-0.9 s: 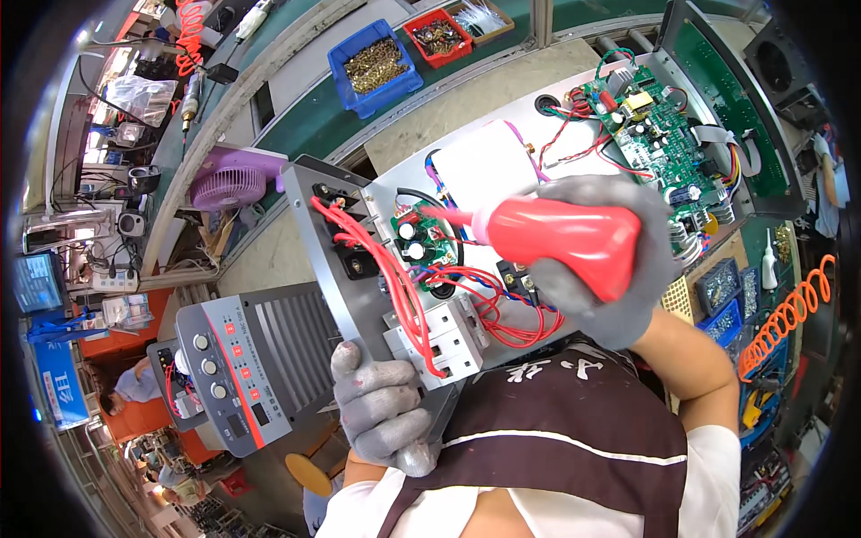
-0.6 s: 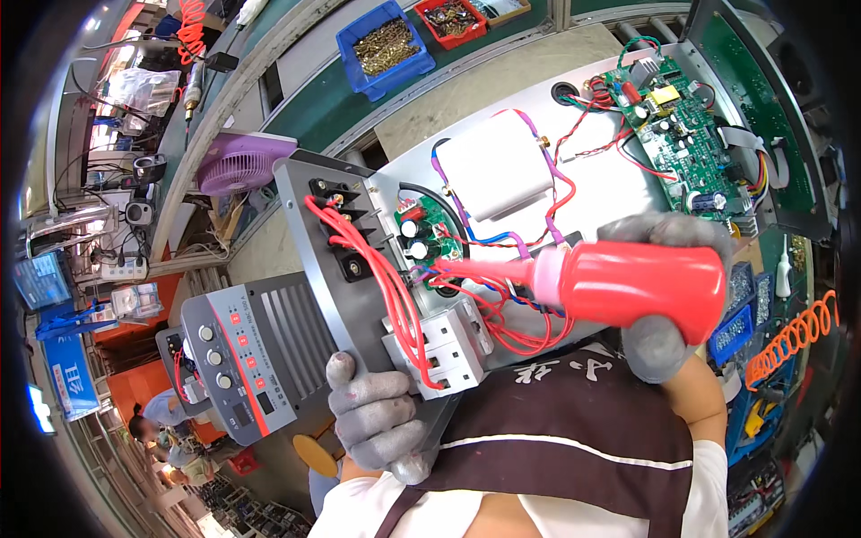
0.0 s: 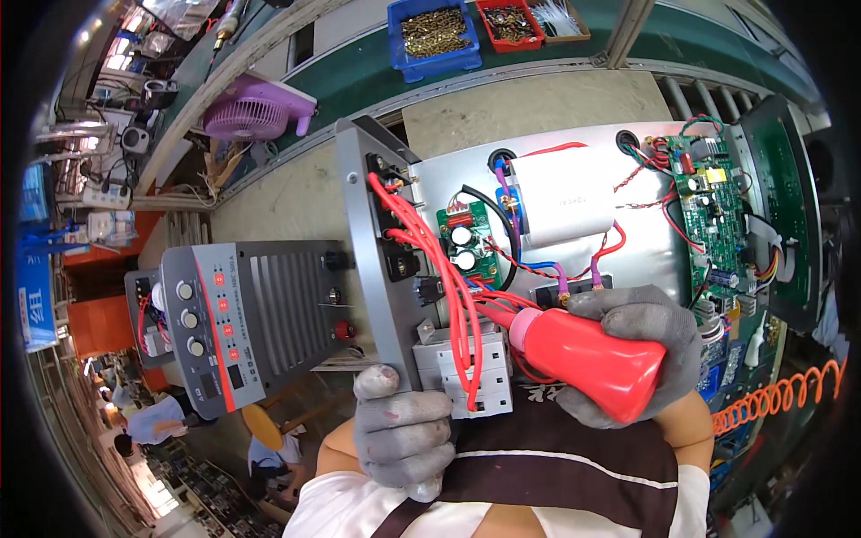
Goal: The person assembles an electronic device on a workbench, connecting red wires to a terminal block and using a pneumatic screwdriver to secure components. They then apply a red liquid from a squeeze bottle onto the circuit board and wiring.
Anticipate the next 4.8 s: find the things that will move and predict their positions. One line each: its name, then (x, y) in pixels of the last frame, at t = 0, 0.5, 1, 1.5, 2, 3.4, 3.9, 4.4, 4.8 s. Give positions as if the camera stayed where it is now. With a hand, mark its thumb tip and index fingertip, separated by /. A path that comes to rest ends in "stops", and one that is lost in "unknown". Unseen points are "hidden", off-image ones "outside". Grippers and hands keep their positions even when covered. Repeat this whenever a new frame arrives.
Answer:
red squeeze bottle: (581, 358) (604, 368) (679, 374) (783, 376) (655, 341) (653, 343) (723, 431) (707, 410) (704, 400)
left hand: (434, 469)/(444, 450) (440, 469)/(448, 452) (429, 469)/(432, 437) (447, 449)/(447, 414) (478, 433)/(466, 406) (468, 401)/(461, 401) (397, 406)/(396, 423) (372, 439)/(362, 452) (371, 444)/(356, 452)
right hand: (547, 400)/(603, 324) (574, 406)/(635, 334) (673, 414)/(717, 329) (785, 414)/(801, 368) (643, 337)/(671, 355) (647, 336)/(671, 353) (727, 449)/(735, 418) (694, 418)/(729, 405) (692, 404)/(725, 395)

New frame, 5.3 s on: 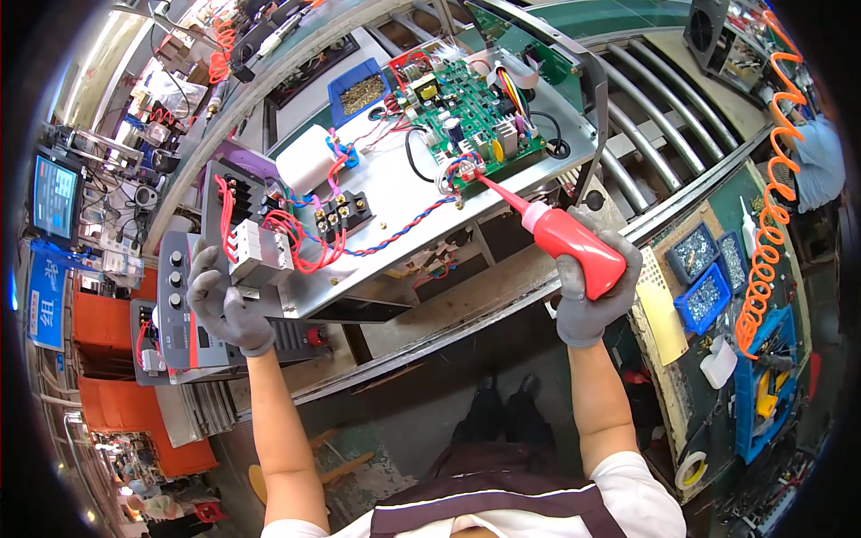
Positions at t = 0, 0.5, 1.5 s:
red squeeze bottle: (573, 246) (570, 249) (613, 178)
right hand: (558, 257)/(605, 233) (558, 257)/(605, 230) (620, 178)/(633, 168)

